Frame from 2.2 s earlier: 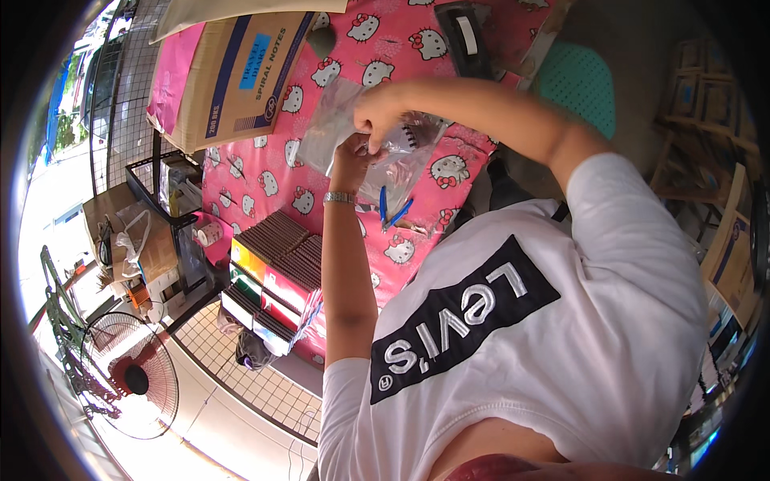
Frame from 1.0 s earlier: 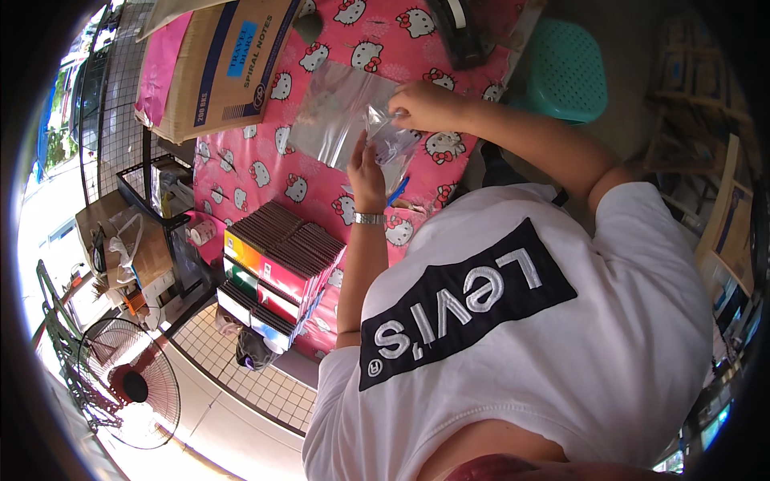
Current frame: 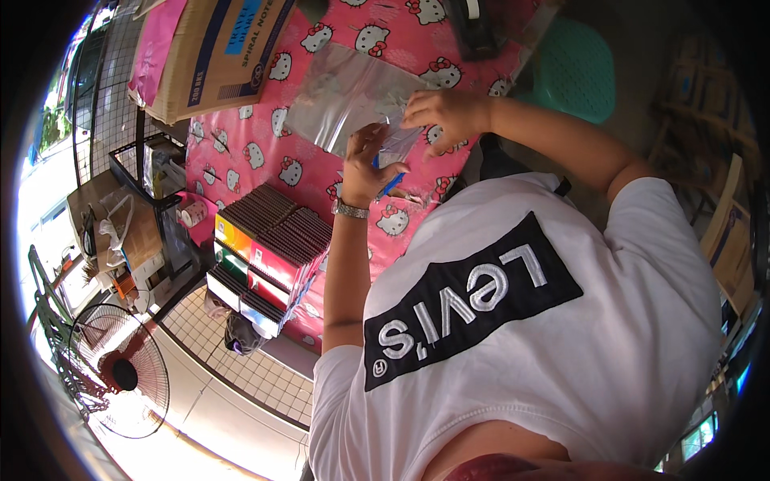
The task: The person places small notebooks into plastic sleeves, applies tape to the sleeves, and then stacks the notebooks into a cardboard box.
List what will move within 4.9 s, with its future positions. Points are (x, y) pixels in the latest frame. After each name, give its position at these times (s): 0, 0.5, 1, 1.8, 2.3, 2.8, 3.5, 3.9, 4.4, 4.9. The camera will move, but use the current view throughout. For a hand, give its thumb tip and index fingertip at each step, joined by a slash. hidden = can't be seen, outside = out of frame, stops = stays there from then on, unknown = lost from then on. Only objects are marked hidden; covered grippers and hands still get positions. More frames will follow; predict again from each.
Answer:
plastic-wrapped bundle of small spiral notebooks: (395, 139) (394, 129) (394, 120) (401, 124) (393, 8) hidden hidden hidden hidden hidden
purple spiral notebook: hidden hidden hidden hidden hidden (219, 300) (219, 300) (211, 294) (260, 307) hidden
green spiral notebook: hidden hidden hidden hidden hidden (222, 280) (232, 262) (228, 260) (237, 242) (292, 298)
yellow spiral notebook: hidden hidden hidden hidden (229, 239) (229, 239) (229, 239) (229, 239) (217, 233) (272, 313)
left hand: (400, 147)/(391, 130) (385, 132)/(377, 129) (385, 136)/(373, 117) (386, 136)/(369, 114) (331, 132)/(331, 118) (278, 262)/(276, 251) (234, 283)/(230, 286) (229, 271)/(218, 279) (287, 300)/(281, 298) (291, 319)/(293, 290)
right hand: (428, 142)/(405, 125) (396, 103)/(402, 95) (493, 66)/(491, 68) (415, 124)/(398, 105) unknown

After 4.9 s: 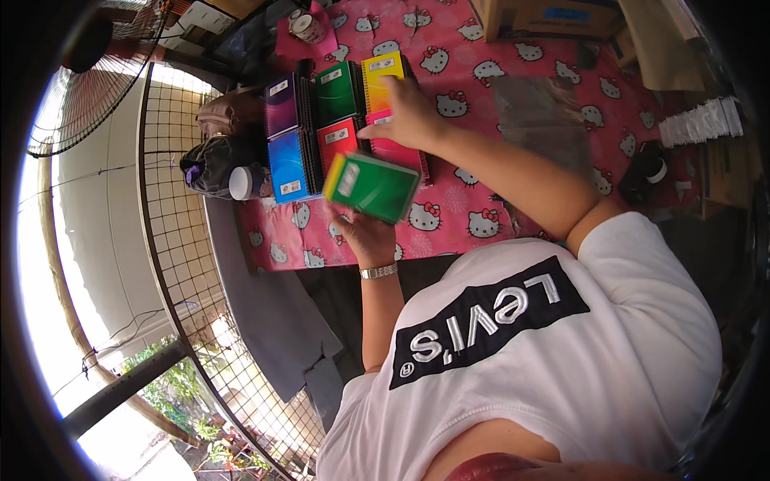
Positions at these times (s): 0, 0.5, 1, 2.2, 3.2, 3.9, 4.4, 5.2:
bundle of spiral notebooks with blue cover on top: hidden hidden hidden (480, 212) (538, 145) (541, 127) (549, 127) (549, 127)
clear plastic sleeve: (541, 126) (541, 126) (541, 126) (541, 126) (541, 126) (541, 126) (536, 153) (545, 141)
green spiral notebook: (377, 188) (385, 238) (397, 231) hidden hidden hidden hidden hidden
yellow spiral notebook: (336, 177) (344, 227) (343, 204) hidden hidden hidden hidden hidden
pink spiral notebook: (395, 138) (402, 146) (364, 236) hidden hidden hidden hidden hidden
left hand: (333, 203)/(359, 181) (358, 237)/(370, 221) (331, 251)/(352, 219) (467, 209)/(463, 196) (521, 168)/(525, 143) (528, 111)/(524, 109) (507, 180)/(501, 171) (524, 169)/(520, 161)
right hand: (367, 127)/(381, 84) (408, 138)/(425, 111) (345, 163)/(353, 117) (489, 224)/(490, 175) (551, 161)/(557, 120) (552, 137)/(555, 139) (524, 191)/(528, 187) (526, 174)/(526, 165)

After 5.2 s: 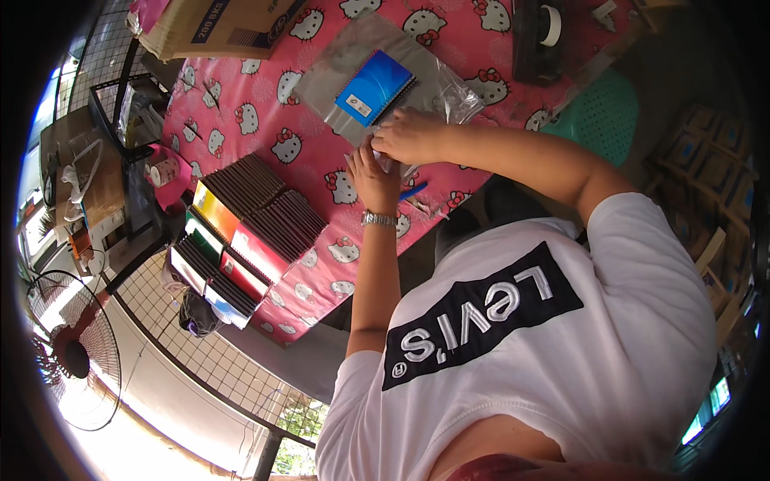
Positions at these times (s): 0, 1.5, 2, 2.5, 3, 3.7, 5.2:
bundle of spiral notebooks with blue cover on top: (375, 88) (377, 89) (376, 88) (377, 88) (362, 106) (367, 99) (373, 83)
clear plastic sleeve: (387, 102) (380, 89) (372, 88) (370, 88) (350, 99) (364, 92) (374, 83)
left hand: (385, 152)/(375, 149) (422, 128)/(399, 94) (390, 108)/(391, 93) (383, 100)/(362, 84) (304, 60)/(301, 59) (336, 107)/(326, 96) (376, 108)/(360, 86)
right hand: (390, 156)/(386, 146) (407, 30)/(402, 18) (344, 50)/(343, 51) (349, 57)/(346, 58) (376, 88)/(373, 87) (373, 89)/(366, 85) (545, 67)/(542, 69)

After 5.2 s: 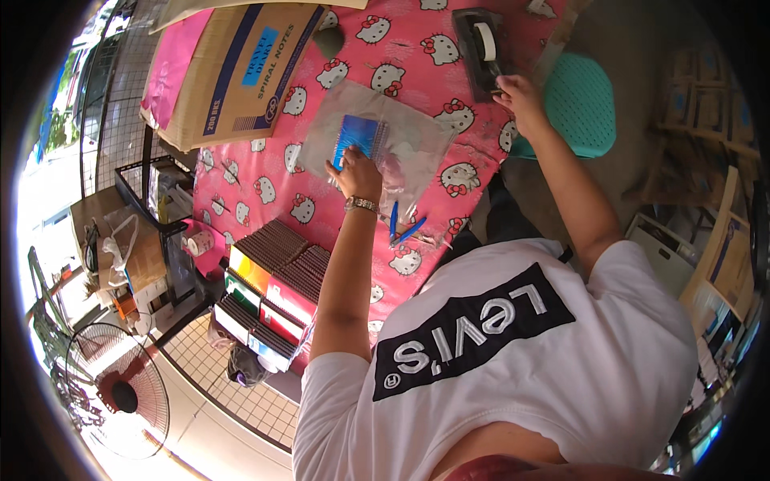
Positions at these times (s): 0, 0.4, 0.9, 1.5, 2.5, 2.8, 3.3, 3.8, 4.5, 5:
bundle of spiral notebooks with blue cover on top: (359, 143) (355, 149) (356, 149) (371, 152) (397, 165) (398, 173) (393, 145) (392, 142) (374, 163) (402, 169)
clear plastic sleeve: (359, 143) (355, 149) (356, 149) (368, 146) (397, 162) (398, 170) (393, 145) (392, 142) (374, 163) (402, 167)
left hand: (366, 164)/(349, 148) (364, 172)/(351, 157) (374, 169)/(353, 151) (353, 147)/(349, 146) (389, 162)/(380, 148) (394, 170)/(387, 158) (386, 150)/(380, 147) (383, 150)/(371, 135) (354, 185)/(356, 176) (400, 189)/(384, 167)
right hand: (496, 79)/(495, 81) (408, 117)/(410, 121) (364, 148)/(364, 131) (369, 141)/(393, 147) (402, 156)/(394, 146) (399, 168)/(398, 154) (495, 70)/(500, 76) (472, 113)/(475, 117) (380, 167)/(351, 143) (425, 176)/(404, 138)

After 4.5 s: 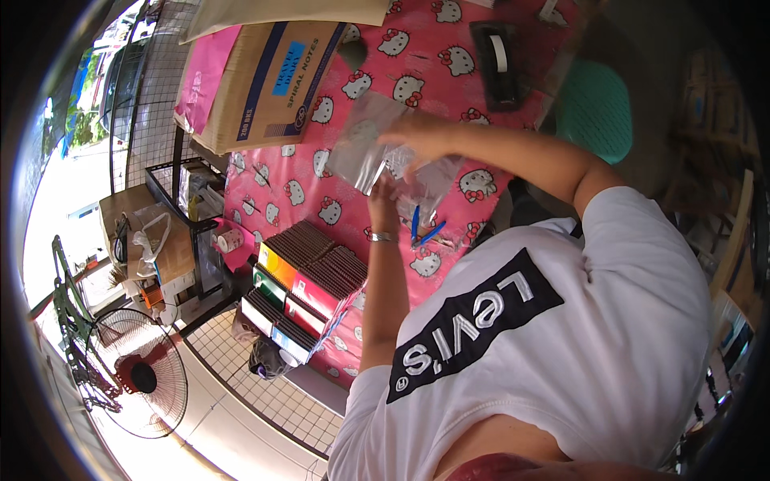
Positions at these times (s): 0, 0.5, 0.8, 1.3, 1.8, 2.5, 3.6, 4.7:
bundle of spiral notebooks with blue cover on top: (403, 161) (430, 172) (431, 174) (431, 170) (432, 190) (432, 165) (438, 167) outside
clear plastic sleeve: (403, 161) (429, 166) (427, 167) (427, 166) (431, 183) (429, 163) (438, 170) hidden
left hand: (384, 180)/(386, 172) (425, 187)/(413, 165) (391, 171)/(390, 163) (414, 163)/(414, 150) (422, 189)/(420, 176) (416, 173)/(406, 155) (422, 182)/(424, 166) (259, 323)/(257, 324)
right hand: (408, 165)/(382, 141) (450, 176)/(431, 139) (441, 153)/(428, 141) (433, 160)/(425, 151) (440, 190)/(443, 178) (516, 87)/(514, 89) (450, 183)/(434, 156) (311, 213)/(299, 209)

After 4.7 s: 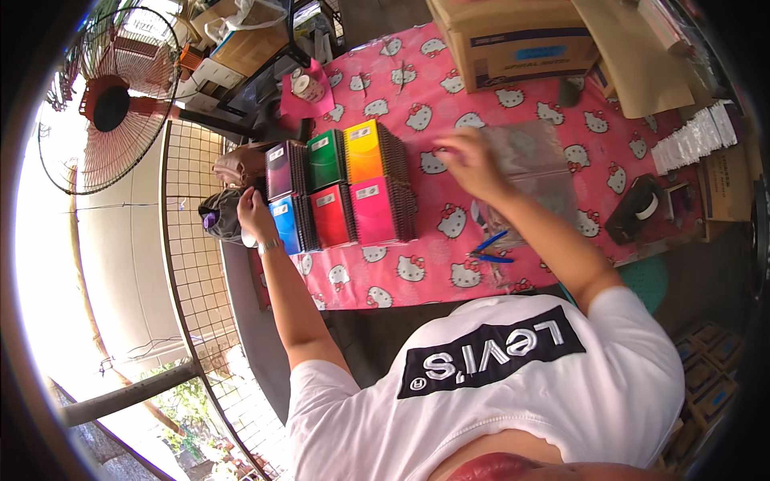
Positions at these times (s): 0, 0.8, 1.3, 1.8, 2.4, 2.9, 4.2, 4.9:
purple spiral notebook: (279, 170) (271, 194) hidden hidden hidden hidden hidden hidden
green spiral notebook: (324, 159) (356, 154) (341, 236) (364, 287) (360, 268) (351, 257) hidden hidden
pink spiral notebook: (374, 209) (374, 209) (374, 209) (343, 244) (356, 297) (350, 284) (423, 312) (430, 315)
red spiral notebook: (331, 215) (331, 215) (331, 215) (331, 215) (331, 219) (325, 226) (398, 296) (405, 301)
blue spiral notebook: (285, 225) (285, 225) (285, 225) (285, 225) (285, 225) (285, 225) (281, 276) (262, 261)
left hand: (256, 191)/(251, 189) (269, 204)/(259, 192) (309, 243)/(325, 222) (331, 296)/(350, 275) (347, 295)/(351, 284) (338, 281)/(347, 274) (378, 287)/(391, 264) (372, 286)/(396, 269)
right hand: (446, 155)/(443, 141) (365, 139)/(378, 121) (314, 206)/(319, 162) (344, 240)/(351, 211) (336, 209)/(340, 183) (333, 217)/(327, 184) (296, 274)/(280, 267) (266, 250)/(260, 253)

